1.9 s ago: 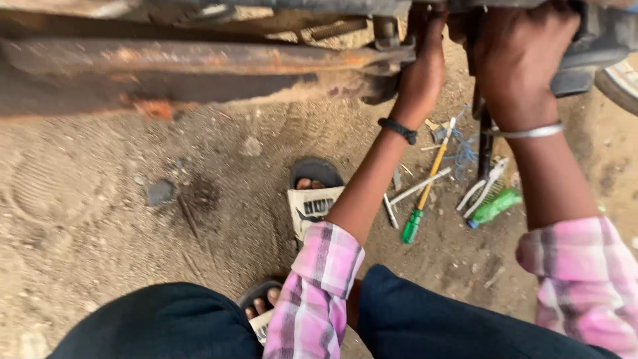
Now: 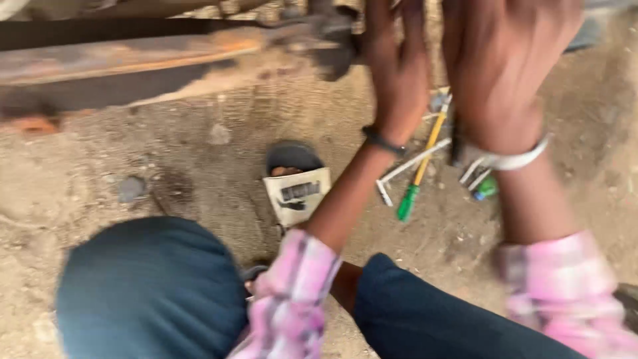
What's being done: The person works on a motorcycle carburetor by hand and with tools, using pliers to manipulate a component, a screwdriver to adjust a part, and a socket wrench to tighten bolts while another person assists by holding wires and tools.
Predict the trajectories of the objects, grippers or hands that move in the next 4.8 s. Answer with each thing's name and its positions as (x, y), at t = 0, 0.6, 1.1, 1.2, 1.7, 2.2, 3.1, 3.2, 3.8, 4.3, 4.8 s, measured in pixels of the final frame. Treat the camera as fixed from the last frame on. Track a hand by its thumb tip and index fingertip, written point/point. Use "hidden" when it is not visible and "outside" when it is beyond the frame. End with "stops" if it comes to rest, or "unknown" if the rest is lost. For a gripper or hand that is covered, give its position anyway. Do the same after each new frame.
metal T-handle socket wrench: (409, 164) (406, 160) (525, 139) (505, 134) (521, 81) (492, 59) (518, 78) (516, 79) (525, 87) (541, 78) (495, 72)
left hand: (405, 3)/outside (381, 136)/(371, 137) (532, 175)/(506, 168) (549, 137)/(518, 135) outside/(481, 11) outside (490, 27)/(496, 43) (495, 30)/(504, 46) (495, 44)/(504, 60) (514, 39)/(523, 50) (476, 38)/(488, 49)
right hand: (485, 37)/(486, 17) (381, 160)/(387, 171) (447, 169)/(437, 164) (474, 167)/(459, 167) (518, 150)/(522, 99) (484, 93)/(513, 58) (489, 91)/(522, 48) (486, 103)/(511, 84) (531, 133)/(514, 139) (524, 120)/(503, 132) (490, 105)/(495, 112)

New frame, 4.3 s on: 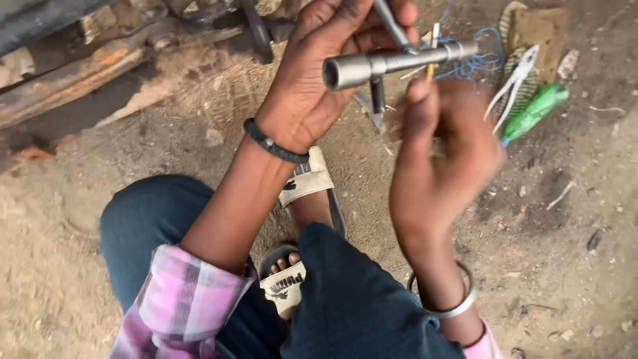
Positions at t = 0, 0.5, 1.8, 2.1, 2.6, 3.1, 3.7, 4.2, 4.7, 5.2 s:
metal T-handle socket wrench: (397, 35) (377, 38) (353, 100) (369, 121) (393, 59) (381, 104) (465, 113) (453, 103) (386, 53) (359, 76)
left hand: (363, 2)/(390, 6) (352, 8)/(381, 10) outside/(361, 2) outside (399, 10)/(381, 7) (413, 142)/(373, 29) (518, 101)/(469, 74) (496, 90)/(468, 22) (470, 126)/(477, 89) (344, 153)/(337, 103)
right hand: (409, 82)/(408, 98) (395, 71)/(408, 75) (363, 5)/outside (398, 29)/(410, 6) (381, 40)/(396, 28) (387, 43)/(401, 26) (388, 117)/(405, 109) (368, 140)/(375, 128) (348, 190)/(351, 172) (339, 114)/(366, 27)

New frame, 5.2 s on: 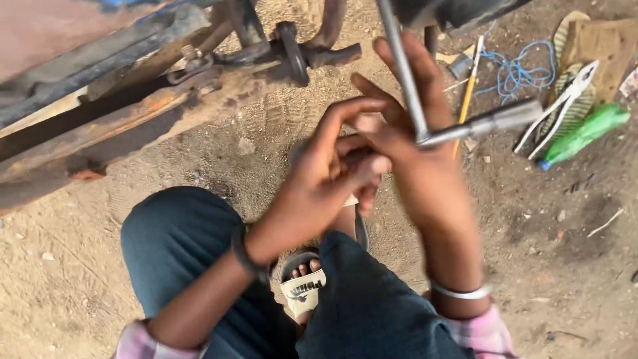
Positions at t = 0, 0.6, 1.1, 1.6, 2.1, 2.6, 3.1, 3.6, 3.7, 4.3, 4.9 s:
metal T-handle socket wrench: (410, 90) (367, 115) (370, 43) (361, 57) (369, 72) (372, 68) (348, 110) (345, 122) (341, 113) (373, 140) (420, 124)
left hand: (388, 162)/(384, 113) (363, 125)/(360, 120) (314, 79)/(335, 98) (313, 90)/(331, 114) (325, 90)/(334, 116) (374, 109)/(359, 37) (329, 98)/(374, 56) (354, 94)/(390, 63) (368, 84)/(397, 55) (426, 145)/(404, 55) (470, 92)/(486, 58)
right hand: (386, 124)/(421, 44) (404, 100)/(396, 78) (399, 85)/(402, 71) (392, 75)/(393, 76) (381, 67)/(388, 67) (387, 52)/(392, 48) (368, 60)/(377, 49) (379, 74)/(386, 63) (380, 68)/(391, 59) (395, 113)/(384, 93) (458, 95)/(448, 87)

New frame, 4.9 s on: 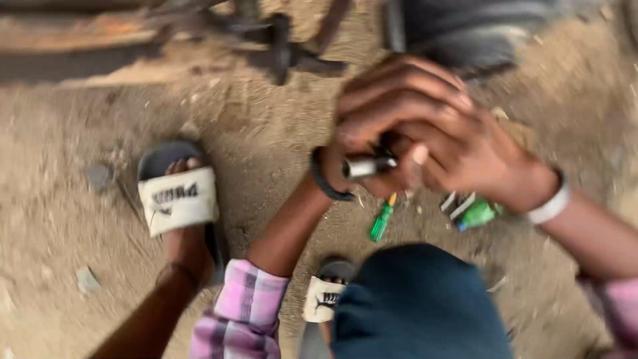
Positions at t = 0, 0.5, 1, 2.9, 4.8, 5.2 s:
metal T-handle socket wrench: (369, 166) (389, 55) (396, 53) (352, 69) (442, 207) outside
left hand: (427, 147)/(445, 115) (401, 102)/(384, 112) (450, 126)/(450, 125) (445, 118)/(426, 121) outside (363, 47)/(362, 18)
right hand: (409, 143)/(401, 133) (418, 149)/(400, 135) (396, 146)/(384, 147) (369, 194)/(364, 176) (444, 205)/(450, 195) (566, 231)/(592, 222)

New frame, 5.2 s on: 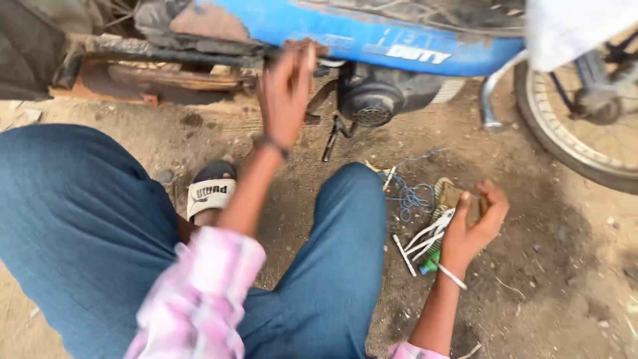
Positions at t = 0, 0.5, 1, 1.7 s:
left hand: (307, 58)/(311, 56) (476, 237)/(494, 191) (505, 249)/(512, 205) (464, 221)/(468, 197)
right hand: (464, 202)/(478, 195) (452, 200)/(467, 165) (476, 252)/(498, 229) (473, 261)/(499, 234)

